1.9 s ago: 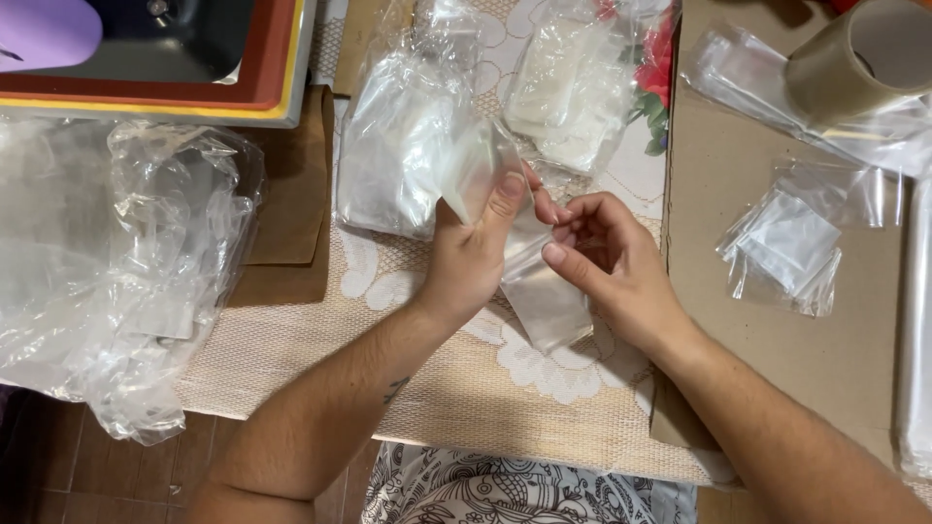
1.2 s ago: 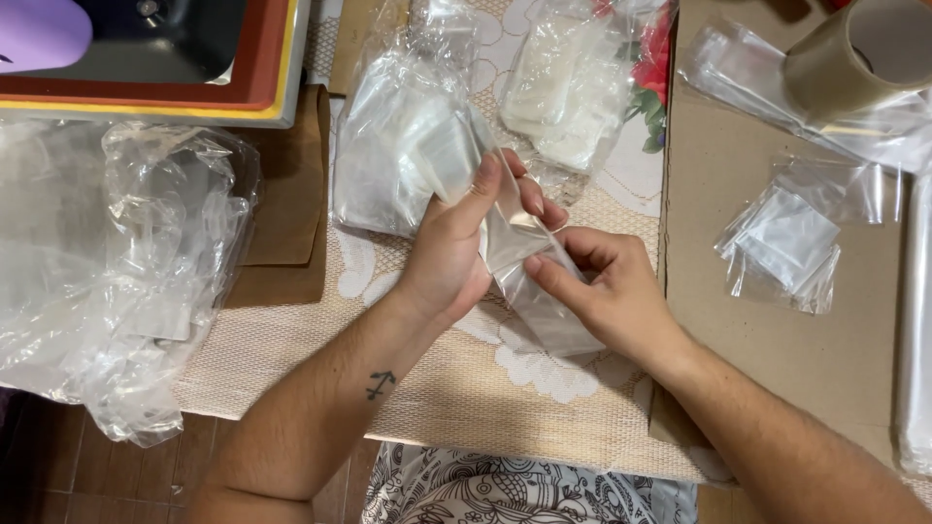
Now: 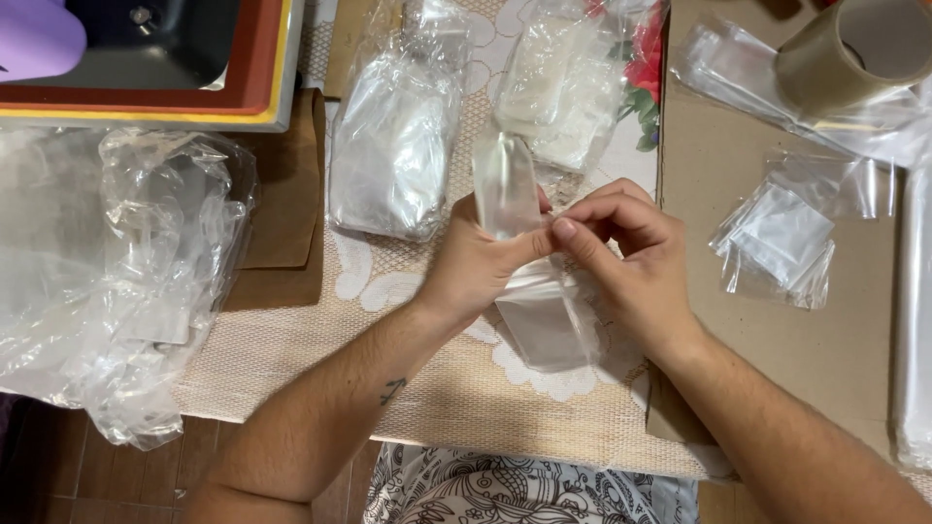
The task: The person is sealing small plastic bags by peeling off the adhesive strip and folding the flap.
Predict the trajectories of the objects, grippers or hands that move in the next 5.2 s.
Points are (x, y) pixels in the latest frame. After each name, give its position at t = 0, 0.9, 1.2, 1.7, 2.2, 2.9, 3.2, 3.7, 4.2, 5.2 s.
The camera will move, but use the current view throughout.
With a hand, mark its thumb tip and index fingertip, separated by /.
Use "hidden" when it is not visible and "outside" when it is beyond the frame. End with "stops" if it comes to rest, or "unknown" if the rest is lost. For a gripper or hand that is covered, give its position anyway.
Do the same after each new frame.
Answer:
stack of narrow clear plastic bags: (530, 255) (526, 254) (527, 255) (522, 255) (522, 254) (531, 258) (520, 253) (530, 260) (521, 253) (495, 235)
left hand: (571, 238)/(552, 213) (566, 236)/(554, 216) (554, 228)/(554, 212) (555, 222)/(553, 205) (525, 182)/(547, 200) (578, 245)/(568, 217) (528, 192)/(545, 200) (574, 247)/(562, 223) (531, 197)/(546, 203) (478, 170)/(519, 185)
right hand: (548, 225)/(555, 216) (570, 231)/(578, 198) (584, 227)/(582, 230) (591, 205)/(590, 196) (563, 308)/(563, 300) (564, 207)/(565, 210) (584, 363)/(575, 350) (560, 221)/(562, 216) (581, 302)/(570, 308) (572, 262)/(585, 214)

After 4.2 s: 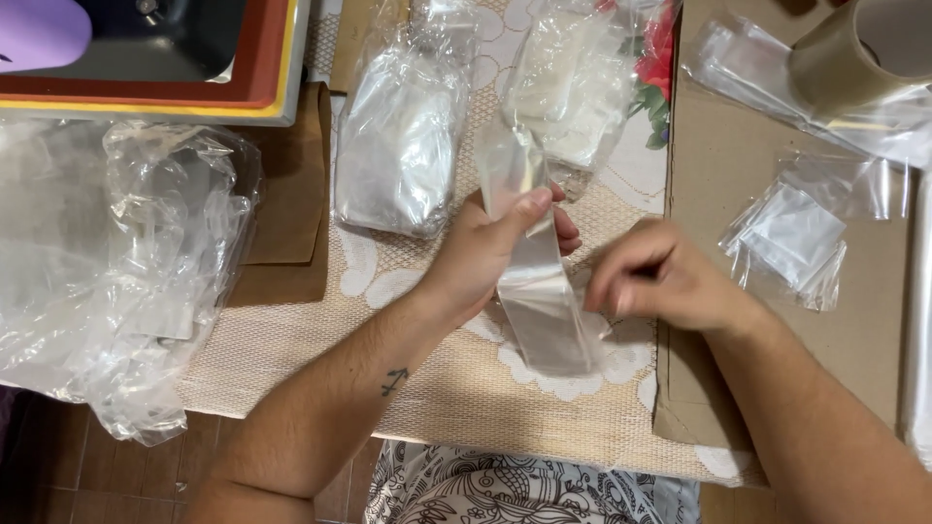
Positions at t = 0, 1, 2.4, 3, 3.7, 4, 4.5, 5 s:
stack of narrow clear plastic bags: (532, 253) (508, 234) (527, 242) (539, 261) (529, 248) (541, 258) (532, 246) (543, 256)
left hand: (542, 197)/(557, 203) (492, 169)/(532, 185) (524, 175)/(546, 184) (590, 248)/(582, 228) (558, 205)/(561, 198) (593, 263)/(573, 227) (543, 189)/(559, 193) (596, 258)/(577, 219)
right hand: (593, 304)/(580, 309) (584, 262)/(597, 214) (548, 256)/(565, 253) (582, 237)/(584, 226) (627, 191)/(611, 221) (575, 214)/(579, 203) (591, 329)/(584, 353) (579, 213)/(579, 205)

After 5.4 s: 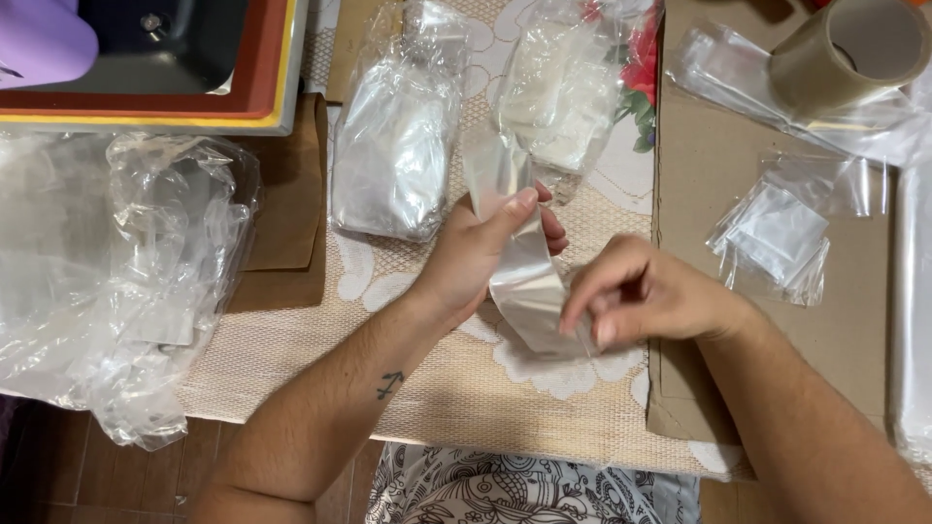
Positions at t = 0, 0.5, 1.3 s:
left hand: (530, 194)/(545, 201) (578, 252)/(563, 223) (494, 173)/(513, 178)
right hand: (587, 342)/(561, 327) (557, 215)/(561, 213) (553, 350)/(552, 344)

